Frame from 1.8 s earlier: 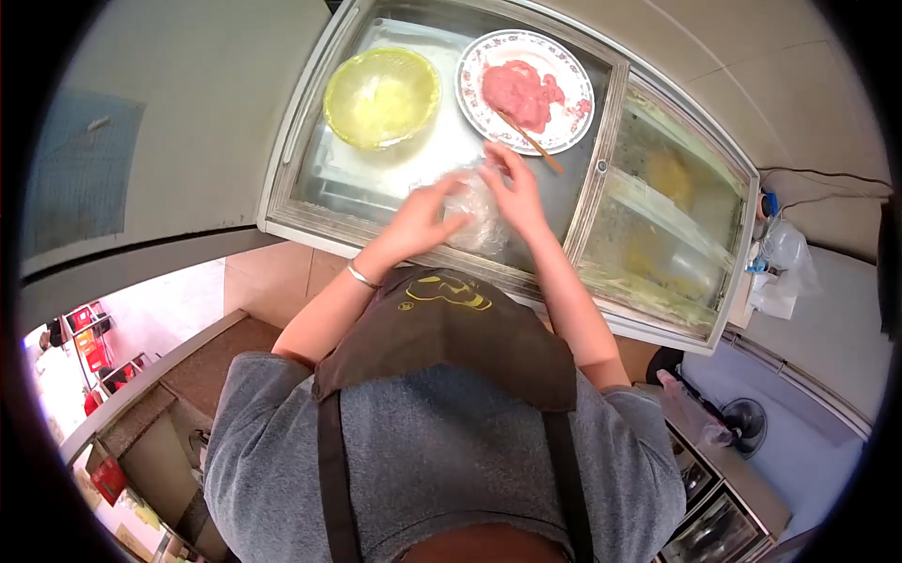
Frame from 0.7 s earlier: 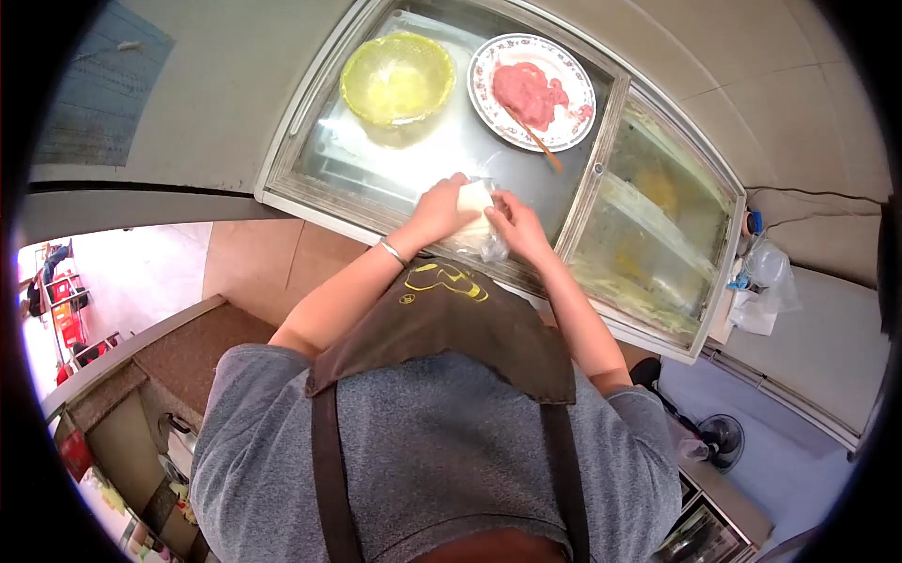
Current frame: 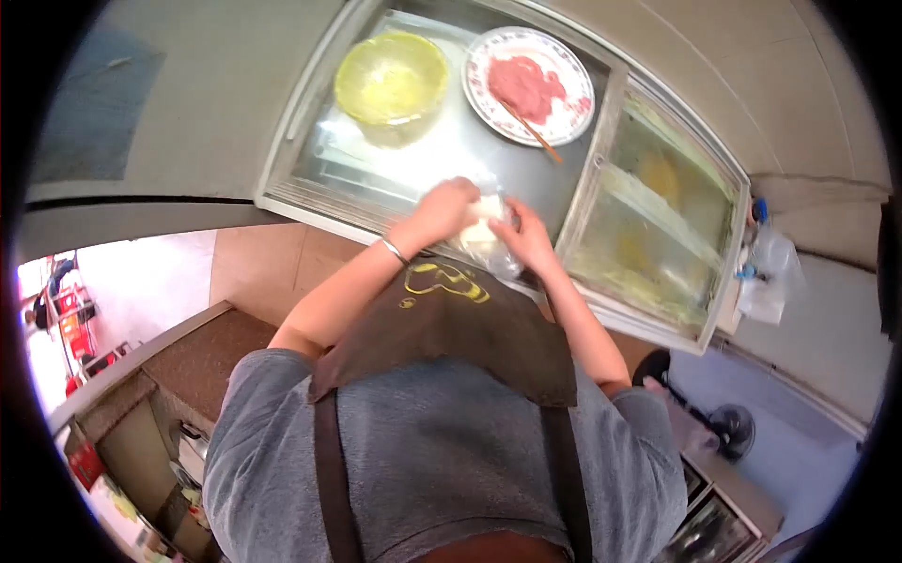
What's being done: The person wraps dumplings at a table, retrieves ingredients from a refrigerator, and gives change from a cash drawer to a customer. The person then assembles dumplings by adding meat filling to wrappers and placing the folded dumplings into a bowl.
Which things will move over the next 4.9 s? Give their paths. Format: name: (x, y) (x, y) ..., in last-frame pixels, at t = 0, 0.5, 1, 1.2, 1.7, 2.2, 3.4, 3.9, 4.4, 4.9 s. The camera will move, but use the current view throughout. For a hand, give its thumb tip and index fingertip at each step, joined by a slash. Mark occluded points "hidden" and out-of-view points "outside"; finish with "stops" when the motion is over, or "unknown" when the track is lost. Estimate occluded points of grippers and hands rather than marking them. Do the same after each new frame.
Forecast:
wooden filling spatula: (531, 131) (531, 131) (531, 131) (531, 131) (531, 131) (531, 131) (553, 126) (545, 135) (543, 132) (532, 135)
clear plastic bag: (490, 245) (490, 224) (490, 201) (505, 202) (484, 196) (494, 189) (501, 182) stops
stack of dumpling wrappers: (482, 218) (496, 227) (484, 179) (489, 177) (473, 166) (482, 151) stops
left hand: (475, 219)/(475, 202) (468, 252)/(475, 228) (472, 185)/(488, 147) (475, 194)/(489, 155) (475, 180)/(466, 132) (479, 162)/(479, 129) (490, 226)/(499, 210) (465, 205)/(465, 197) (462, 183)/(455, 160) (468, 191)/(462, 173)
right hand: (501, 227)/(513, 201) (507, 231)/(514, 213) (516, 183)/(517, 163) (514, 195)/(526, 169) (476, 202)/(505, 164) (483, 198)/(509, 152) (575, 148)/(566, 136) (572, 152)/(563, 141) (569, 142)/(562, 134) (561, 151)/(554, 144)

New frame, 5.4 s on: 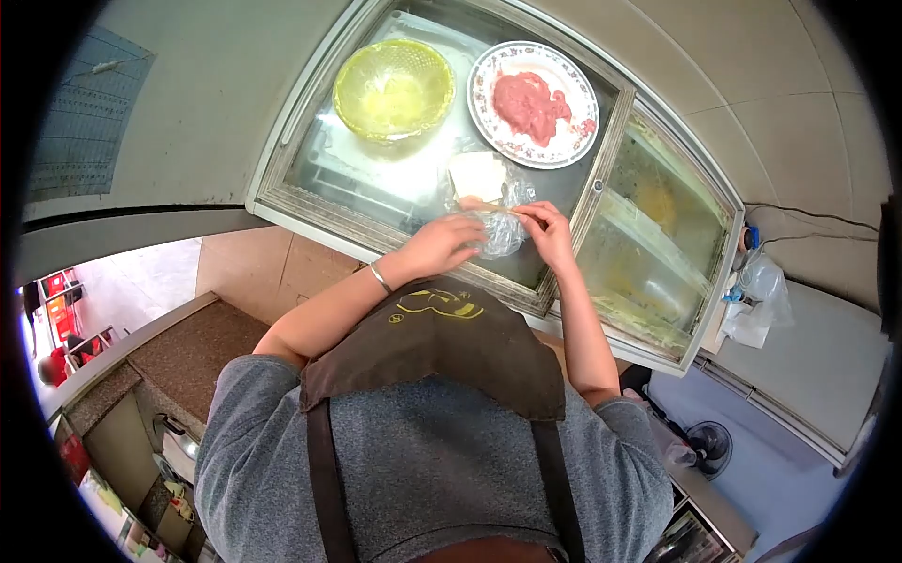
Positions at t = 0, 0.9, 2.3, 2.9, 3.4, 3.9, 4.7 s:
wooden filling spatula: (493, 208) (563, 152) (500, 200) (495, 199) (561, 151) (539, 161) (500, 196)
small white dumpling: hidden (454, 163) (423, 181) hidden hidden hidden hidden
small white dumpling: hidden hidden hidden (459, 190) (441, 145) (403, 99) (402, 108)
left hand: (474, 253)/(482, 239) (464, 173)/(459, 160) (437, 177)/(443, 188) (469, 176)/(476, 172) (457, 147)/(451, 148) (419, 84)/(424, 96) (472, 173)/(479, 172)
right hand: (525, 217)/(520, 210) (580, 172)/(574, 164) (529, 209)/(523, 204) (519, 207)/(510, 202) (588, 162)/(582, 155) (562, 177)/(556, 173) (521, 203)/(514, 197)

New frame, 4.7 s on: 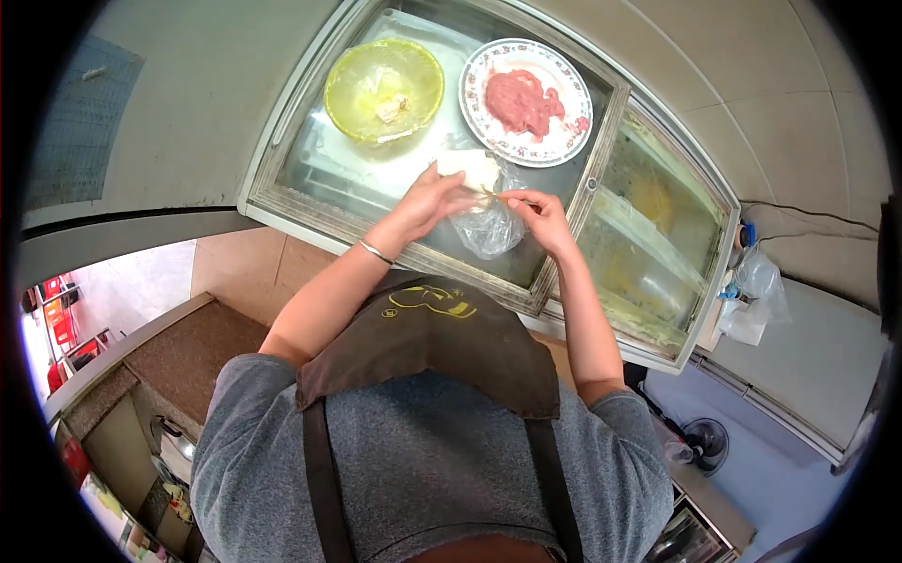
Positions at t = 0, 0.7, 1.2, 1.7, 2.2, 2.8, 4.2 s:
wooden filling spatula: (492, 196) (559, 140) (551, 154) (487, 194) (490, 193) (536, 142) (488, 183)
small white dumpling: hidden (453, 158) (432, 156) (416, 184) hidden hidden hidden
small white dumpling: hidden hidden hidden hidden (456, 176) (436, 156) hidden
left hand: (463, 173)/(470, 171) (459, 155)/(460, 151) (442, 155)/(443, 168) (427, 182)/(427, 193) (461, 169)/(465, 168) (444, 155)/(446, 158) (464, 170)/(464, 164)
right hand: (514, 202)/(506, 196) (590, 154)/(584, 147) (577, 164)/(570, 159) (518, 205)/(513, 198) (514, 199)/(506, 196) (560, 155)/(555, 148) (518, 191)/(509, 186)

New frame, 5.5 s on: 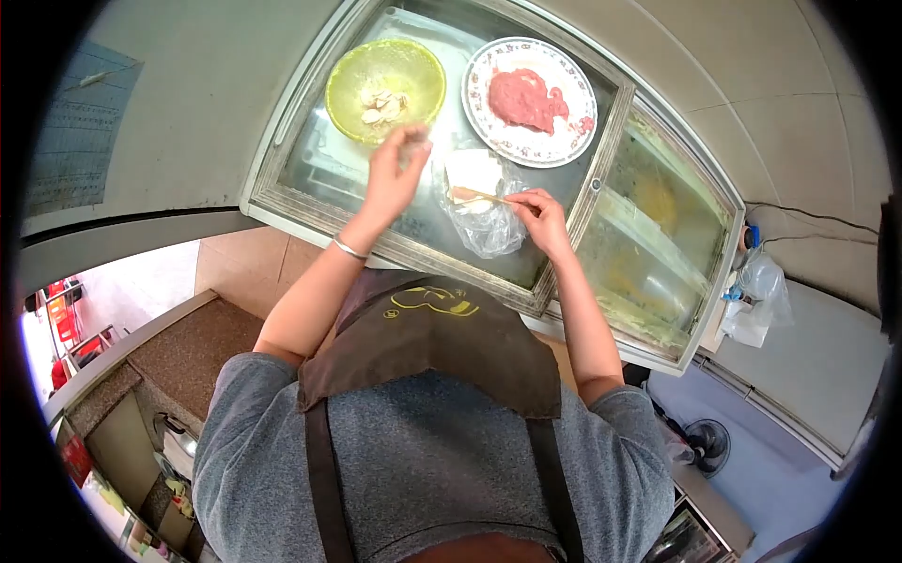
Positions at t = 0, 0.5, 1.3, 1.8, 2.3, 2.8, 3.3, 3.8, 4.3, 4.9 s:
wooden filling spatula: (486, 197) (493, 197) (538, 134) (519, 156) (488, 191) (496, 190) (548, 136) (512, 170) (481, 188) (557, 149)
small white dumpling: hidden (466, 175) (405, 110) hidden hidden hidden hidden hidden hidden hidden
small white dumpling: hidden hidden hidden hidden hidden (462, 174) (410, 111) (369, 85) hidden hidden
left hand: (428, 146)/(421, 128) (466, 173)/(474, 160) (426, 108)/(421, 111) (398, 89)/(375, 67) (441, 184)/(444, 180) (468, 174)/(469, 163) (415, 106)/(419, 107) (387, 84)/(376, 77) (448, 182)/(450, 177) (462, 165)/(455, 150)
right hand: (516, 207)/(513, 200) (516, 205)/(508, 202) (561, 147)/(556, 138) (541, 174)/(535, 166) (518, 205)/(511, 195) (521, 194)/(512, 190) (567, 146)/(562, 138) (538, 187)/(531, 183) (516, 203)/(510, 197) (565, 165)/(559, 160)

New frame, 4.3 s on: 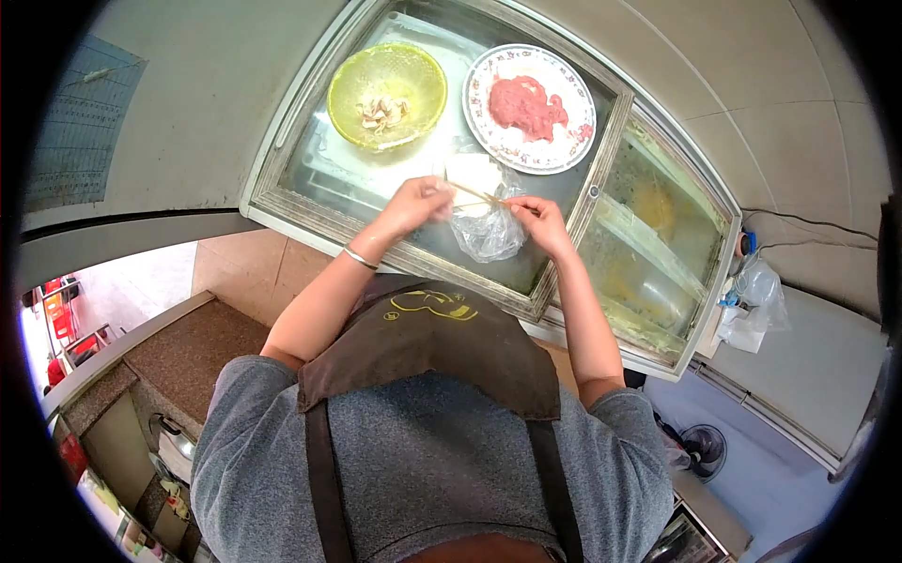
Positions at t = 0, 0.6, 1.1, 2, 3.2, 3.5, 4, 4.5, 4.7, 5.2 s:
wooden filling spatula: (481, 194) (556, 156) (524, 167) (491, 201) (559, 149) (556, 153) (489, 203) (491, 202) (501, 196) (565, 152)
small white dumpling: hidden hidden hidden (456, 197) (436, 139) hidden hidden hidden hidden hidden
small white dumpling: hidden hidden hidden hidden hidden hidden hidden hidden (469, 182) (432, 123)
left hand: (448, 187)/(450, 183) (462, 171)/(456, 156) (455, 166)/(454, 169) (461, 180)/(469, 168) (451, 137)/(451, 145) (401, 87)/(389, 75) (415, 142)/(397, 114) (462, 180)/(471, 177) (475, 180)/(478, 175) (435, 121)/(442, 119)
right hand: (515, 210)/(509, 204) (564, 172)/(558, 167) (550, 181)/(544, 176) (516, 210)/(507, 205) (583, 163)/(578, 155) (581, 169)/(575, 161) (518, 211)/(513, 204) (513, 207)/(505, 201) (525, 202)/(517, 197) (588, 169)/(583, 161)

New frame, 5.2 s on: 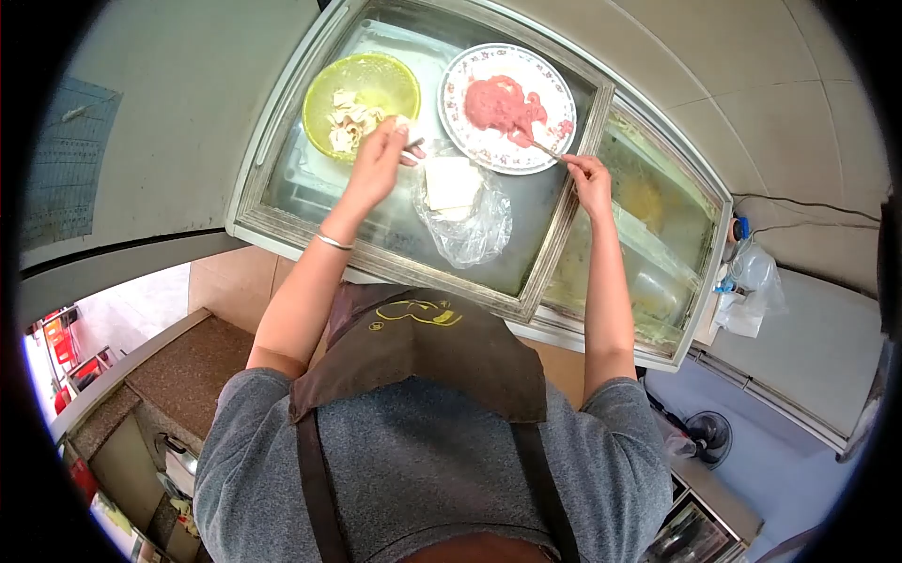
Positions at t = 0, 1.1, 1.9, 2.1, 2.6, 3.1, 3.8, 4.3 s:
wooden filling spatula: (545, 151) (461, 194) (538, 141) (522, 146) (465, 207) (470, 208) (516, 113) (520, 136)
small white dumpling: hidden hidden (403, 123) (369, 107) hidden hidden hidden hidden
small white dumpling: hidden hidden hidden hidden hidden hidden (415, 139) (352, 105)
left hand: (407, 130)/(415, 127) (431, 191)/(436, 186) (409, 122)/(408, 125) (389, 104)/(382, 104) (377, 98)/(359, 78) (440, 192)/(452, 192) (419, 144)/(415, 138) (362, 102)/(365, 111)
right hand: (570, 166)/(564, 158) (493, 209)/(485, 201) (557, 152)/(551, 145) (549, 162)/(544, 155) (500, 215)/(494, 209) (492, 214)/(484, 210) (530, 115)/(523, 105) (550, 149)/(541, 140)

